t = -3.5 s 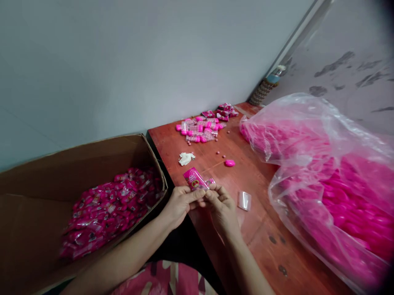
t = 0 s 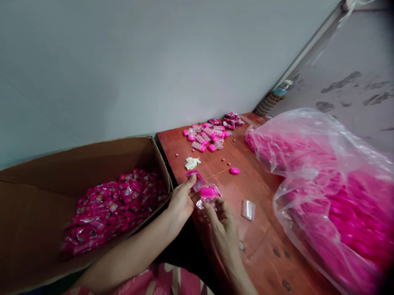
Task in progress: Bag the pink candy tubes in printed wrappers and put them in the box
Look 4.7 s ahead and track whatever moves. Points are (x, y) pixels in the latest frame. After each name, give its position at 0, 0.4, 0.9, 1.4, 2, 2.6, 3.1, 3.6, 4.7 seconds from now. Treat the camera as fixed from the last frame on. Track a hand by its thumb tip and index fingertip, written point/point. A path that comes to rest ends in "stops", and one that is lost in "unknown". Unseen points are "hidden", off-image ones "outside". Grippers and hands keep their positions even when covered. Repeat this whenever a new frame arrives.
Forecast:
pink printed wrapper: (195, 179) (196, 180) (196, 179) (202, 180) (199, 187) hidden hidden hidden hidden
left hand: (195, 175)/(195, 179) (197, 177)/(196, 180) (201, 179)/(200, 183) (211, 190)/(209, 197) (207, 197)/(209, 204) (172, 160)/(173, 159) (197, 151)/(199, 155) (213, 153)/(214, 150) (217, 148)/(220, 153)
right hand: (207, 204)/(209, 199) (209, 202)/(210, 196) (206, 201)/(208, 196) (208, 203)/(211, 198) (209, 201)/(210, 199) (202, 156)/(197, 155) (227, 158)/(224, 157) (225, 161)/(220, 161) (227, 136)/(223, 136)

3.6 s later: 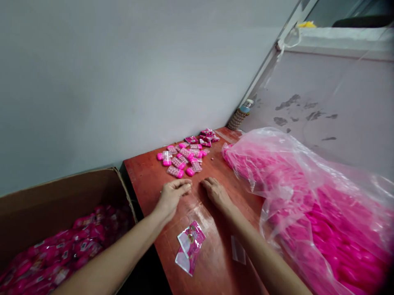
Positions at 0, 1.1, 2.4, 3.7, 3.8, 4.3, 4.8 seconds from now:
left hand: (189, 185)/(190, 181) (193, 177)/(197, 181) (188, 176)/(193, 174) (183, 175)/(189, 173) (183, 175)/(190, 172) (184, 175)/(191, 172) (191, 177)/(201, 178)
right hand: (205, 187)/(200, 188) (204, 157)/(200, 156) (199, 149)/(198, 151) (203, 169)/(199, 168) (206, 170)/(202, 169) (201, 177)/(199, 177) (215, 186)/(210, 183)

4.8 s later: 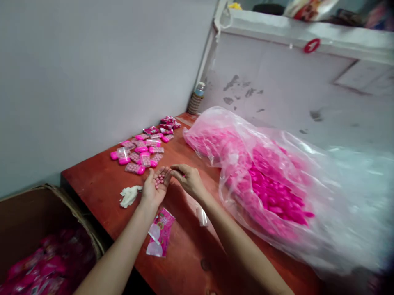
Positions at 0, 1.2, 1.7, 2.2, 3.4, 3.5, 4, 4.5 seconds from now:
pink printed wrapper: hidden hidden hidden hidden (157, 233) (159, 228) (150, 233) (147, 238)
left hand: (154, 169)/(163, 167) outside (164, 231)/(167, 218) (142, 208)/(139, 194) (153, 231)/(157, 221) (156, 235)/(160, 222) (144, 233)/(148, 238) (146, 240)/(154, 239)

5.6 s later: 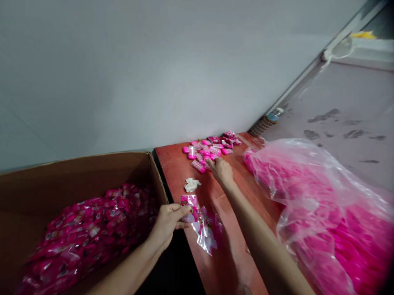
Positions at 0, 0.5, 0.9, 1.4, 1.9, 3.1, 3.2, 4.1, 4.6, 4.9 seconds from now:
pink printed wrapper: (189, 207) (177, 203) (190, 205) (206, 210) (209, 211) (211, 208) (214, 213) hidden hidden hidden
pink printed wrapper: hidden hidden hidden hidden hidden hidden hidden hidden (218, 223) (227, 231)
pink-capped candy tube: (208, 163) (211, 182) (204, 230) (210, 233) (212, 237) (213, 234) (214, 243) hidden hidden hidden
left hand: (192, 205)/(190, 214) (177, 200)/(179, 202) (189, 202)/(189, 204) (210, 214)/(207, 220) (219, 226)/(214, 234) (219, 224)/(215, 233) (223, 233)/(221, 242) (183, 223)/(186, 219) (210, 230)/(216, 222) (221, 240)/(220, 219)
right hand: (208, 160)/(212, 163) (212, 185)/(210, 191) (207, 244)/(202, 239) (213, 244)/(205, 242) (215, 245)/(207, 245) (215, 245)/(209, 251) (219, 246)/(211, 254) (228, 241)/(225, 245) (235, 237)/(232, 234) (237, 236)/(239, 226)

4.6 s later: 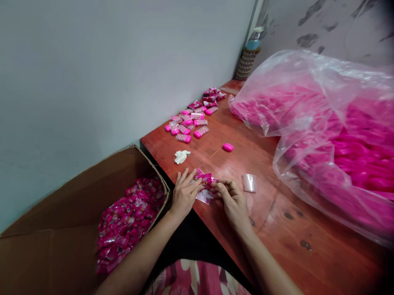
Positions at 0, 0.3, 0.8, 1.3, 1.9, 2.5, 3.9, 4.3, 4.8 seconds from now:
pink printed wrapper: (205, 179) (210, 181) (190, 179) (175, 175) (183, 173) (193, 170) (198, 172) (194, 178) hidden
pink-capped candy tube: (201, 132) (201, 132) (201, 132) (200, 134) (201, 184) (205, 187) (207, 189) hidden hidden
left hand: (202, 187)/(206, 178) (206, 190)/(203, 174) (191, 178)/(197, 180) (177, 172)/(179, 176) (182, 167)/(184, 172) (198, 174)/(199, 180) (204, 181)/(205, 188) (204, 189)/(206, 193) (194, 188)/(193, 176)
right hand: (219, 183)/(218, 182) (217, 182)/(222, 173) (195, 173)/(197, 171) (203, 135)/(200, 134) (199, 188)/(200, 191) (204, 193)/(203, 193) (207, 191)/(205, 188) (203, 193)/(208, 190) (214, 181)/(215, 185)

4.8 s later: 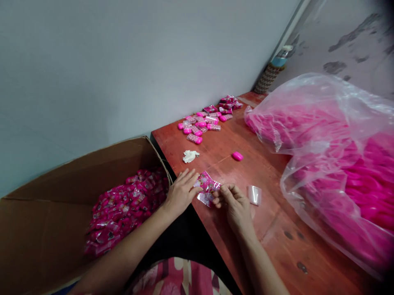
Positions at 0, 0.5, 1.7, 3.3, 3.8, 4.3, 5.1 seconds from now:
pink printed wrapper: (206, 182) (213, 181) (181, 169) (192, 166) (193, 166) (189, 167) (181, 173)
pink-capped candy tube: (195, 138) (195, 138) (195, 138) (197, 183) (200, 184) (196, 184) hidden
left hand: (200, 189)/(200, 177) (206, 187)/(211, 177) (179, 169)/(180, 171) (195, 173)/(196, 179) (199, 175)/(198, 181) (196, 175)/(197, 183) (188, 182)/(188, 188)
right hand: (223, 186)/(222, 190) (218, 183)/(222, 177) (215, 140)/(217, 141) (196, 187)/(196, 190) (198, 186)/(199, 187) (195, 185)/(196, 190) (189, 193)/(192, 189)

